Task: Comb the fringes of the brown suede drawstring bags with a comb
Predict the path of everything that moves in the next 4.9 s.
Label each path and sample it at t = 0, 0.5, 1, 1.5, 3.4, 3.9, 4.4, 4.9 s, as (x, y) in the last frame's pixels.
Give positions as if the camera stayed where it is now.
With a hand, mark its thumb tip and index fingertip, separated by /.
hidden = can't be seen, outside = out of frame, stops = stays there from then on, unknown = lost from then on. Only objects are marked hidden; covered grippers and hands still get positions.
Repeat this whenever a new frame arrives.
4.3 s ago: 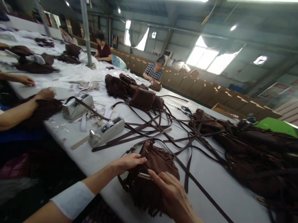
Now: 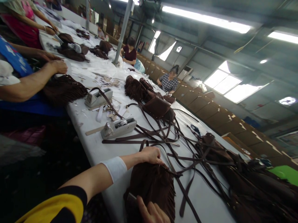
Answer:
small metal comb: hidden hidden (168, 197) (164, 175) (165, 202) (157, 176) (157, 174) hidden
brown suede fringed drawstring bag: (151, 189) (156, 167) (145, 171) (145, 164) (148, 161) stops
left hand: (164, 163)/(158, 162) (153, 153)/(149, 148) (152, 206)/(163, 187) (150, 196)/(155, 190) (162, 189)/(163, 165) (153, 187)/(150, 179) (133, 180)/(143, 177) (158, 171)/(159, 162)

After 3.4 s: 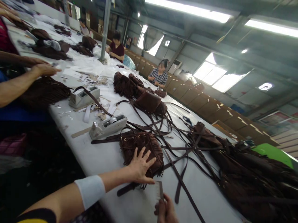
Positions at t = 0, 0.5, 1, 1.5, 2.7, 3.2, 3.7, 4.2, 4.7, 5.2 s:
small metal comb: (159, 191) (151, 168) (150, 166) hidden hidden hidden (151, 175) (136, 173) (123, 197) (159, 183)
brown suede fringed drawstring bag: (141, 155) (141, 154) (142, 154) (142, 155) (144, 151) (143, 141) (143, 141) (143, 153) stops
left hand: (156, 180)/(156, 157) (147, 179)/(144, 172) (127, 175)/(136, 171) (151, 163)/(151, 154) (150, 176)/(158, 169) unknown
right hand: (163, 196)/(161, 192) (155, 174)/(152, 170) (152, 171)/(151, 164) (141, 178)/(137, 167) unknown

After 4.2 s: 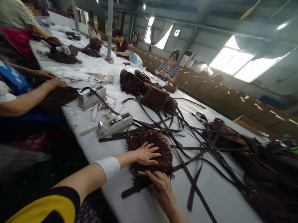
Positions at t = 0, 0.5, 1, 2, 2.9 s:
small metal comb: (142, 175) (128, 199) (167, 188) (151, 175) (161, 188)
brown suede fringed drawstring bag: (149, 154) (150, 155) (150, 152) (147, 165) (148, 163)
left hand: (158, 165)/(160, 155) (160, 162)/(161, 153) (152, 178)/(156, 155) (160, 166)/(161, 163) (156, 167)/(160, 161)
right hand: (156, 184)/(144, 172) (139, 205)/(131, 195) (169, 191)/(168, 186) (161, 186)/(153, 175) (165, 198)/(161, 191)

